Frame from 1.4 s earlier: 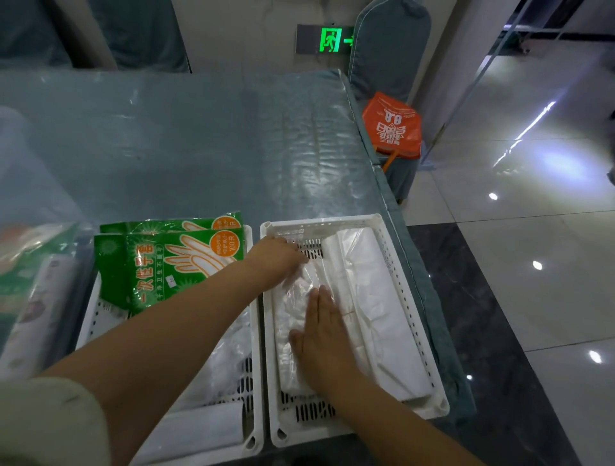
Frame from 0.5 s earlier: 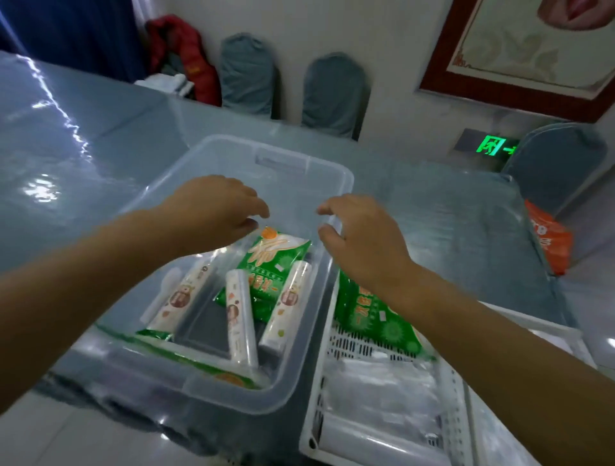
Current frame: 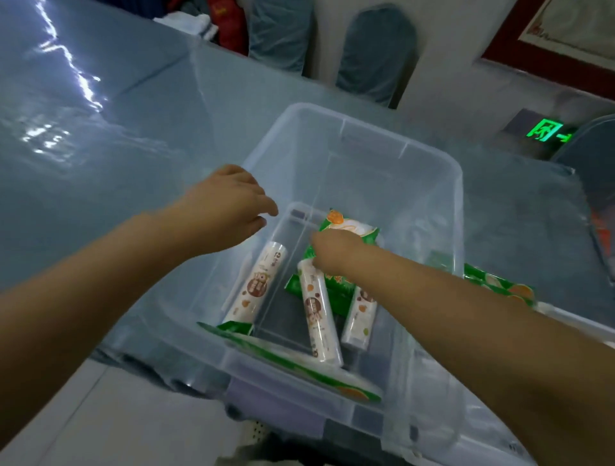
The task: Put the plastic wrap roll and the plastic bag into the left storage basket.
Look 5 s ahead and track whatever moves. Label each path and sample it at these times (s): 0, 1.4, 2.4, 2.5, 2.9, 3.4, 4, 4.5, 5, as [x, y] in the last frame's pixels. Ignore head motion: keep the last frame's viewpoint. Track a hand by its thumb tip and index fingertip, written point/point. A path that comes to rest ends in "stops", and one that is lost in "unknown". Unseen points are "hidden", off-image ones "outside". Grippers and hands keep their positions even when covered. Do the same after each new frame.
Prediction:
white printed plastic wrap roll: [319, 312] [305, 139] [394, 137] [464, 172] [597, 339] [509, 437] [525, 432] stops
white printed plastic wrap roll: [257, 285] [257, 285] [459, 205] [520, 216] outside [566, 365] [550, 352] [559, 350] [449, 352]
thin translucent plastic gloves: [468, 397] [468, 397] [468, 397] [468, 397] [468, 397] [468, 397] [488, 387] [489, 373] [505, 260]
left hand: [266, 216]/[280, 207] [305, 154]/[292, 139] [399, 166]/[385, 141] [464, 204]/[453, 175] [609, 376]/[566, 329] [487, 433]/[488, 400] [492, 402]/[479, 378] [489, 374]/[492, 373] [502, 269]/[496, 272]
right hand: [317, 257]/[318, 251] [283, 249]/[289, 254] [474, 189]/[479, 186] [545, 202]/[548, 197] outside [601, 370]/[603, 350] [595, 363]/[597, 336] [607, 358]/outside [505, 391]/[490, 343]

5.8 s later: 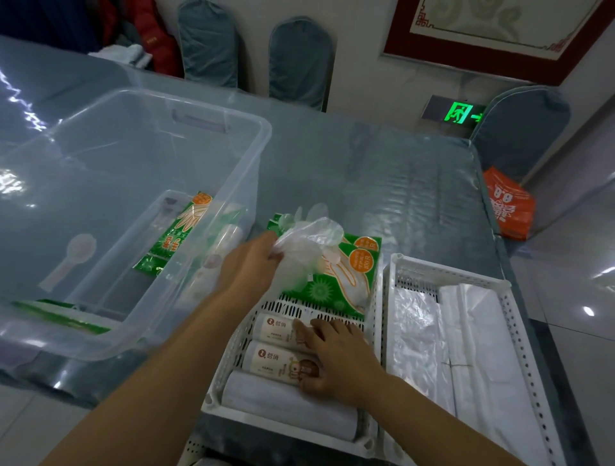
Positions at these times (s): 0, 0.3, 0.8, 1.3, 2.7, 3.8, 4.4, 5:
thin translucent plastic gloves: [300, 250] [319, 236] [201, 86] outside [144, 12] [308, 130] [327, 283] [322, 289]
green disposable glove packet: [183, 235] [183, 235] [183, 235] [171, 241] [190, 162] [314, 282] [322, 264] [322, 264]
left hand: [280, 250]/[275, 252] [297, 234]/[291, 239] [173, 96]/[173, 94] outside [115, 11]/[115, 7] [286, 134]/[280, 135] [319, 273]/[318, 268] [326, 272]/[326, 234]
right hand: [299, 380]/[296, 317] [308, 340]/[315, 305] [311, 216]/[301, 208] [157, 205]/[161, 199] [218, 131]/[207, 133] [315, 263]/[320, 245] [399, 252]/[397, 229] [344, 296]/[343, 268]

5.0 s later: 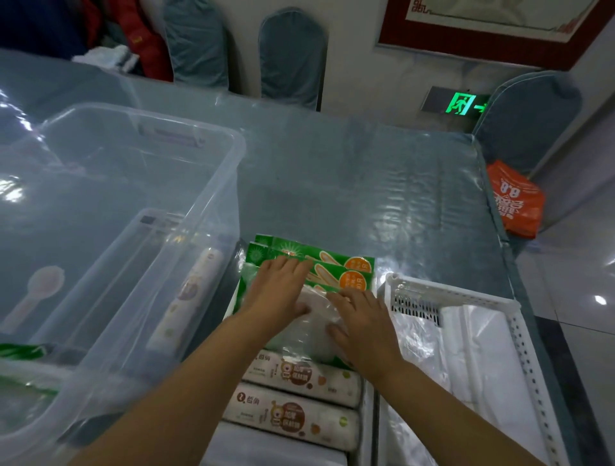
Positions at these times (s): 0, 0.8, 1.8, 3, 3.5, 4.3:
white printed plastic wrap roll: [300, 375] [300, 375] [291, 374] stops
thin translucent plastic gloves: [307, 322] [301, 319] [301, 319] [308, 325] [289, 324] [289, 324]
left hand: [312, 303]/[311, 259] [254, 361]/[248, 315] [261, 433]/[258, 363] [291, 342]/[299, 283] [293, 272]/[280, 235] [295, 265]/[293, 239]
right hand: [332, 329]/[331, 298] [353, 362]/[359, 330] [332, 425]/[332, 411] [329, 346]/[327, 325] [333, 291]/[341, 265] [354, 265]/[357, 269]

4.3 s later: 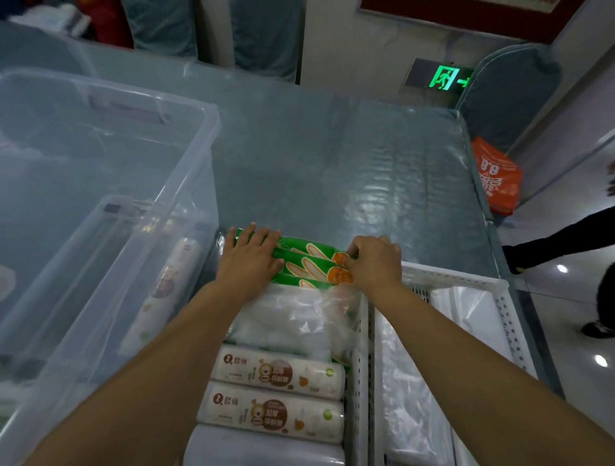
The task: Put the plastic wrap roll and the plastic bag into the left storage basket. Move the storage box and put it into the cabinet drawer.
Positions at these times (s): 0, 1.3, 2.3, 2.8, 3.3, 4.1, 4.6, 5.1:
clear plastic storage box: [91, 250] [91, 250] outside hidden hidden outside outside outside
left hand: [281, 255]/[278, 226] outside unknown
right hand: [344, 252]/[347, 255] [76, 229]/[86, 220] outside unknown

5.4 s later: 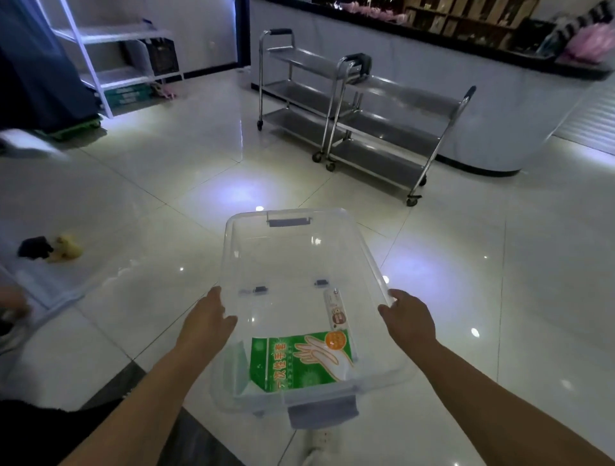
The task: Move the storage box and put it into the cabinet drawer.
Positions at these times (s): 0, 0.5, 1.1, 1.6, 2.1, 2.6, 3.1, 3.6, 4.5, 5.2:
clear plastic storage box: [303, 315] [303, 185] [264, 121] [243, 89] [204, 67] [182, 46] [170, 34] [139, 29] [121, 41] [114, 54]
left hand: [234, 316]/[224, 295] [262, 185]/[247, 173] [233, 119]/[225, 114] [221, 90]/[214, 86] [184, 76]/[182, 77] [162, 49]/[159, 49] [154, 37]/[150, 34] [124, 31]/[121, 32] [105, 40]/[101, 43] [99, 55]/[95, 54]
right hand: [380, 306]/[389, 292] [348, 180]/[352, 178] [297, 118]/[301, 119] [272, 88]/[273, 91] [229, 63]/[228, 62] [205, 46]/[206, 47] [189, 34]/[191, 35] [159, 27]/[161, 28] [138, 39]/[138, 41] [128, 53]/[130, 54]

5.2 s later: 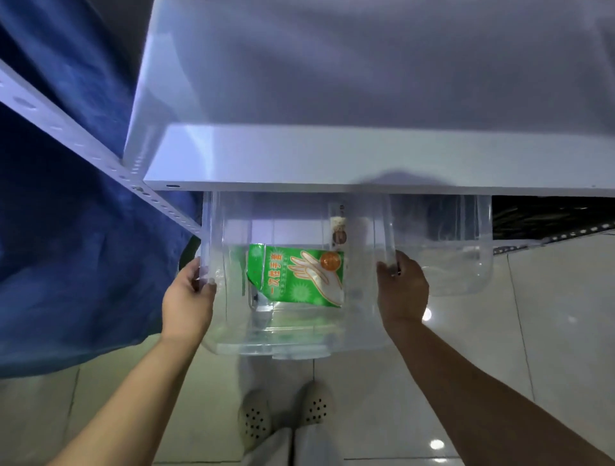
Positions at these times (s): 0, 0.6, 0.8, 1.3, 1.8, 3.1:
clear plastic storage box: [298, 269] [299, 266] [303, 258] [299, 258] [282, 260] [292, 254]
clear plastic box lid: [454, 245] [454, 245] [442, 245] [393, 251] [353, 263] [303, 238]
left hand: [209, 278]/[204, 255] [207, 316]/[211, 321] [210, 302]/[215, 303] [212, 303]/[215, 307] [200, 312]/[211, 309] [212, 289]/[210, 293]
right hand: [382, 265]/[389, 261] [461, 264]/[474, 242] [476, 251]/[482, 250] [394, 288]/[397, 276] [240, 320]/[273, 288] [388, 275]/[376, 289]

